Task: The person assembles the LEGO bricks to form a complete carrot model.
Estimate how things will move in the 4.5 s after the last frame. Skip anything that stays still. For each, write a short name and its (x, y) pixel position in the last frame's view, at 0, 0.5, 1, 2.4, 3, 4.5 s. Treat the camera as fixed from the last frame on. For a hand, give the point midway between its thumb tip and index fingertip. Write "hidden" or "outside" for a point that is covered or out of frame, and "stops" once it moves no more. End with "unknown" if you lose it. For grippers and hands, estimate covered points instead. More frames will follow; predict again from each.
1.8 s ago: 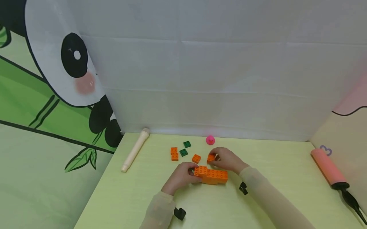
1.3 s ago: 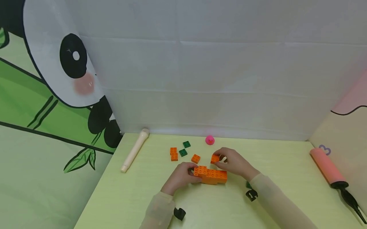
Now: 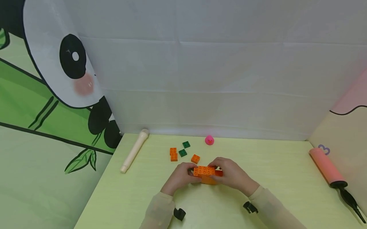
small orange LEGO brick: (196, 159) (196, 159) (196, 159) (196, 159) (197, 157) (220, 161)
right hand: (204, 172) (204, 173) (204, 173) (197, 155) (193, 157) (213, 163)

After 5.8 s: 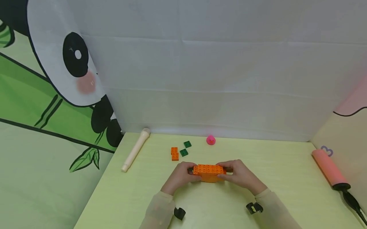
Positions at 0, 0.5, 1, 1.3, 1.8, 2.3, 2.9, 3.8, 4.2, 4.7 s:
small orange LEGO brick: (175, 157) (175, 157) (175, 157) (175, 157) (175, 157) (175, 157) (176, 156) (180, 158) (195, 154) (205, 160)
left hand: (196, 173) (195, 173) (195, 173) (195, 174) (195, 174) (190, 173) (171, 156) (178, 158) (192, 154) (203, 161)

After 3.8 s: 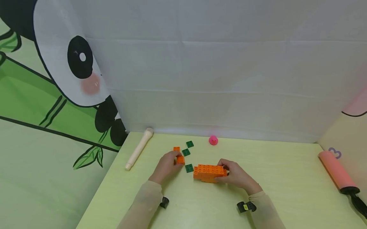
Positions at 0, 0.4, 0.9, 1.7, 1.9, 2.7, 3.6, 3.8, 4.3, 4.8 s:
small orange LEGO brick: (180, 160) (194, 157) (204, 164) (204, 170) (204, 170) (204, 170) (206, 167) stops
left hand: (178, 160) (191, 157) (202, 165) (201, 170) (201, 171) (201, 171) (173, 150) (173, 150) (173, 152) (180, 150)

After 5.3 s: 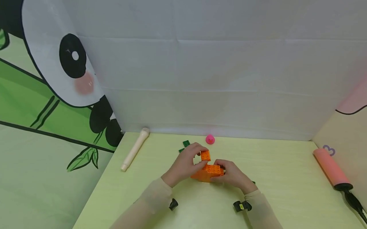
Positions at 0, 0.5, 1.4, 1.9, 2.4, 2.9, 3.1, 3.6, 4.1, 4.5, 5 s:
small orange LEGO brick: (205, 155) (212, 166) stops
small green LEGO brick: hidden hidden hidden hidden hidden hidden hidden (186, 167) (185, 166) (187, 159) (202, 153)
left hand: (202, 157) (209, 167) (208, 167) (208, 167) (208, 166) (209, 166) (202, 156) (182, 167) (181, 167) (183, 160) (198, 155)

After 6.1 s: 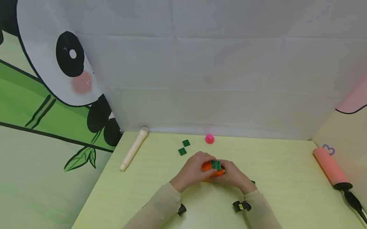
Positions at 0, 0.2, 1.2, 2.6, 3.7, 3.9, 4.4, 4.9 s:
orange LEGO carrot body: (211, 174) (211, 174) (208, 174) (205, 176) (204, 180) stops
small green LEGO brick: (216, 165) (217, 166) (216, 166) (215, 170) stops
small green LEGO brick: (182, 151) (182, 151) (182, 151) (182, 153) (193, 169) stops
left hand: (211, 165) (211, 166) (206, 158) (179, 153) (192, 170) stops

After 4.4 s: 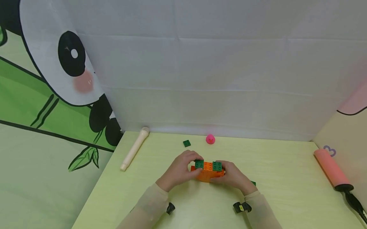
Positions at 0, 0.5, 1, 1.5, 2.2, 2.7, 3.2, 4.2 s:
small green LEGO brick: (186, 143) (186, 143) (186, 143) (187, 144) (190, 146) (200, 151) (205, 164) (207, 166)
left hand: (198, 165) (198, 166) (186, 148) (183, 144) (187, 147) (197, 151) (203, 164) (204, 167)

